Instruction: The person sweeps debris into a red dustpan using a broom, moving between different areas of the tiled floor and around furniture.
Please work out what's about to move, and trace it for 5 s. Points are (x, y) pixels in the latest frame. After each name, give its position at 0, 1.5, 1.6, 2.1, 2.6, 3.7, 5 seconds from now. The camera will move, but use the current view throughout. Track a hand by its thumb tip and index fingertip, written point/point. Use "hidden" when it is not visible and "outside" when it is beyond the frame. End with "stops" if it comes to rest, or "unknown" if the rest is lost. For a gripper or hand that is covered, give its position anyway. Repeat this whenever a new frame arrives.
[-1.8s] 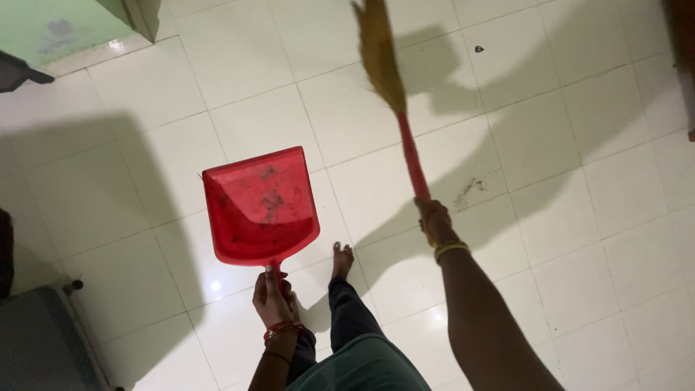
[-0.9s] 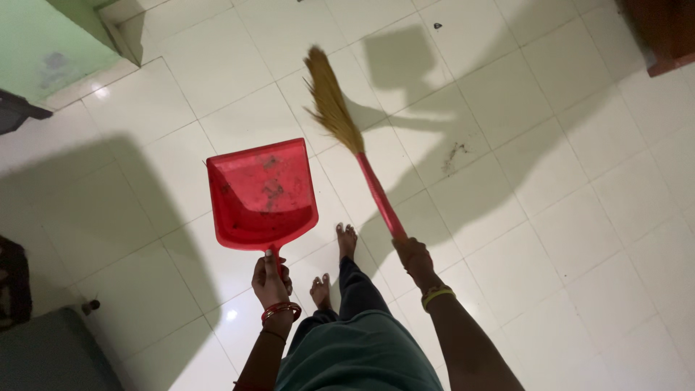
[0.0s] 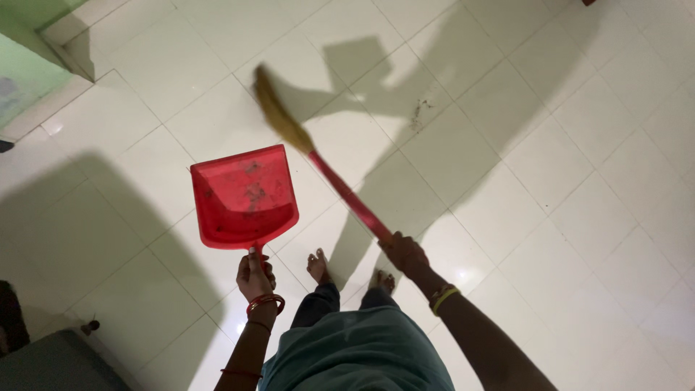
red plastic dustpan: (245, 200) (298, 208) (301, 212) (317, 218) (326, 221) (360, 228) (366, 236)
grass broom with red handle: (319, 162) (394, 135) (396, 129) (444, 167) (457, 239) (484, 235) (431, 198)
left hand: (250, 247)/(265, 260) (307, 255)/(322, 266) (309, 257)/(324, 270) (320, 265)/(334, 279) (326, 264)/(337, 279) (349, 268)/(355, 284) (352, 272)/(358, 288)
right hand: (381, 241)/(397, 243) (420, 210)/(422, 223) (421, 215)/(423, 230) (420, 259)/(423, 262) (405, 295)/(403, 301) (436, 323)/(449, 312) (439, 303)/(444, 301)

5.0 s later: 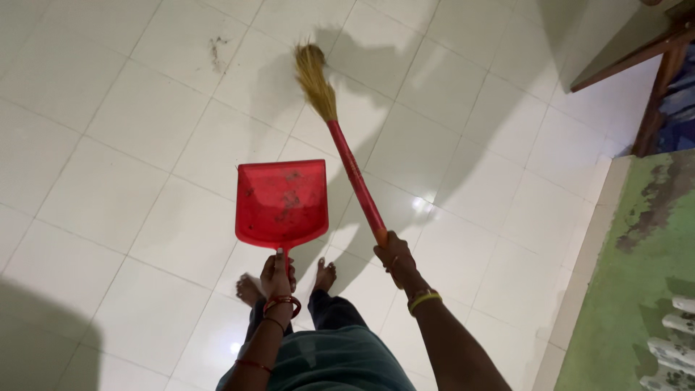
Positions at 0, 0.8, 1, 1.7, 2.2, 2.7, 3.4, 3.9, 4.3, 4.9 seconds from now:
red plastic dustpan: (282, 205) (286, 199) (298, 196) (295, 199) (302, 204) (296, 209) (304, 220) (299, 220) (334, 212) (356, 208)
grass broom with red handle: (341, 141) (414, 185) (415, 191) (361, 125) (335, 136) (375, 151) (420, 198) (332, 172) (392, 151) (444, 203)
left hand: (278, 248)/(290, 262) (278, 238)/(287, 253) (288, 237)/(296, 250) (283, 241)/(292, 254) (292, 245)/(300, 260) (286, 250)/(295, 264) (293, 261)/(301, 274) (291, 260)/(299, 272) (321, 250)/(328, 263) (339, 244)/(342, 259)
right hand: (376, 248)/(381, 242) (399, 270)/(410, 257) (399, 267)/(411, 259) (374, 230)/(386, 238) (365, 241)/(366, 261) (376, 261)/(379, 275) (395, 268)/(402, 268) (356, 258)/(363, 245) (385, 278)/(396, 259) (416, 277)/(430, 265)

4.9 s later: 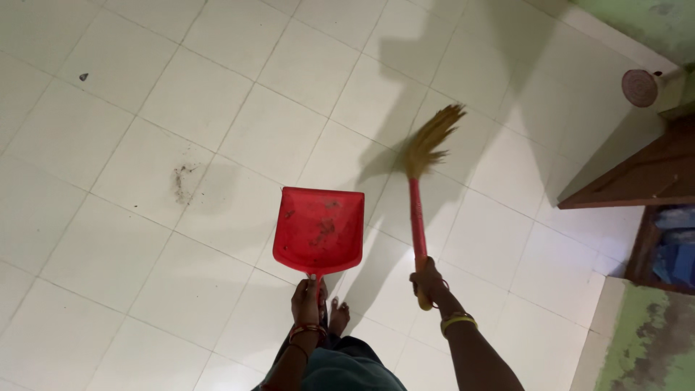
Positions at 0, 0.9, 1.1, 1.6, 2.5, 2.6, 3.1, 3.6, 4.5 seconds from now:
red plastic dustpan: (319, 231) (330, 210) (333, 206) (327, 202) (369, 173) (382, 167) (414, 137) (407, 113) (356, 118)
grass broom with red handle: (415, 192) (419, 149) (453, 171) (436, 163) (431, 112) (462, 118) (517, 139) (499, 87) (418, 0)
left hand: (313, 273)/(321, 287) (320, 252)/(329, 266) (323, 249)/(332, 262) (323, 243)/(334, 255) (369, 213)/(378, 225) (378, 208)/(381, 210) (406, 172)/(412, 188) (404, 150)/(413, 163) (365, 157)/(379, 165)
right hand: (411, 276)/(422, 258) (419, 269)/(435, 241) (430, 264)/(445, 245) (427, 245)/(436, 229) (445, 235)/(456, 205) (456, 233)/(472, 206) (494, 200)/(498, 196) (484, 153)/(492, 144) (485, 72)/(477, 36)

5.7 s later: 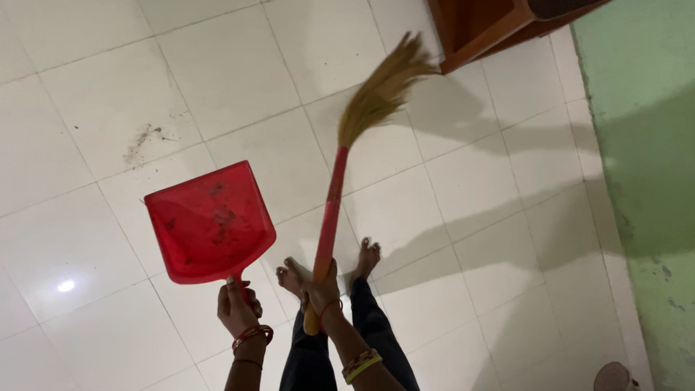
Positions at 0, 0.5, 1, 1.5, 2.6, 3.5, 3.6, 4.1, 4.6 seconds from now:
red plastic dustpan: (212, 225) (191, 219) (197, 202) (232, 168) (262, 154) (253, 176) (253, 179) (258, 202) (223, 209)
grass broom with red handle: (339, 168) (330, 137) (328, 100) (366, 55) (420, 14) (356, 53) (348, 47) (386, 120) (307, 106)
left hand: (228, 277)/(246, 286) (206, 269)/(225, 278) (217, 248)/(234, 254) (246, 209)/(260, 216) (269, 195)/(283, 205) (260, 223)/(274, 233) (261, 228)/(273, 237) (264, 254)/(278, 263) (230, 261)/(247, 272)
right hand: (304, 284)/(323, 256) (274, 230)/(283, 230) (256, 133)/(260, 139) (302, 80)/(299, 84) (389, 102)/(406, 84) (348, 156)/(360, 134) (360, 155)/(369, 130) (360, 209)/(372, 197) (318, 189)/(323, 181)

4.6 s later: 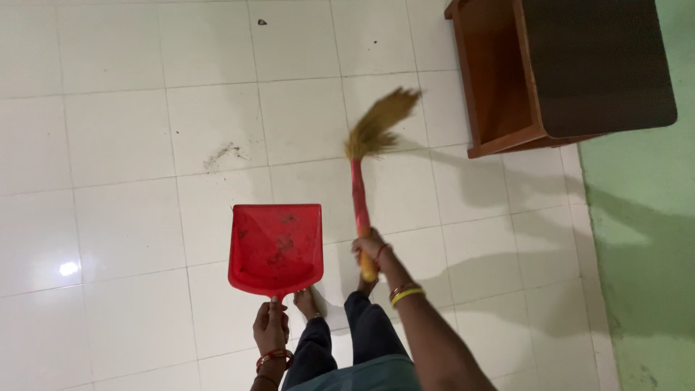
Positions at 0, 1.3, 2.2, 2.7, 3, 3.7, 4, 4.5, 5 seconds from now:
red plastic dustpan: (276, 251) (238, 212) (198, 290) (147, 303) (124, 285) (138, 245) (152, 242) (171, 226) (166, 226)
grass broom with red handle: (357, 176) (391, 94) (231, 187) (153, 234) (177, 209) (265, 117) (236, 130) (265, 210) (320, 135)
left hand: (273, 297)/(284, 310) (236, 254)/(250, 269) (217, 329)/(237, 334) (168, 340)/(190, 344) (143, 323)/(166, 331) (148, 287)/(168, 298) (162, 282)/(180, 294) (184, 267)/(203, 277) (183, 269)/(206, 277)
right hand: (353, 246)/(358, 239) (397, 195)/(401, 188) (322, 243)/(330, 230) (242, 261)/(250, 245) (248, 241)/(257, 235) (302, 174)/(317, 188) (313, 204)/(329, 199) (342, 262)/(356, 253) (365, 186)/(382, 184)

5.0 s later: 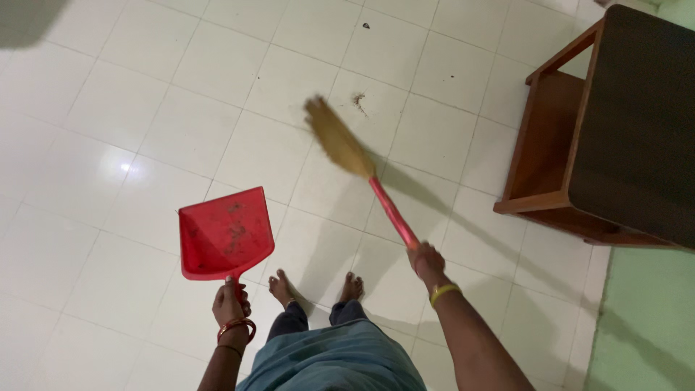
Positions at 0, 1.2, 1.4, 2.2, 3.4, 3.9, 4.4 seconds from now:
red plastic dustpan: (226, 235) (184, 221) (184, 214) (178, 214) (137, 156) (140, 157) (112, 157)
grass broom with red handle: (377, 186) (254, 190) (275, 170) (271, 140) (284, 134) (260, 98) (149, 100)
left hand: (227, 276)/(242, 288) (179, 263)/(192, 276) (178, 256)/(191, 269) (180, 255)/(194, 268) (127, 198)/(142, 213) (129, 195)/(143, 209) (107, 197)/(125, 211)
right hand: (404, 245)/(420, 248) (300, 241)/(317, 238) (309, 232)/(328, 235) (312, 231)/(324, 237) (302, 192)/(317, 203) (282, 182)/(299, 185) (196, 151)/(216, 151)

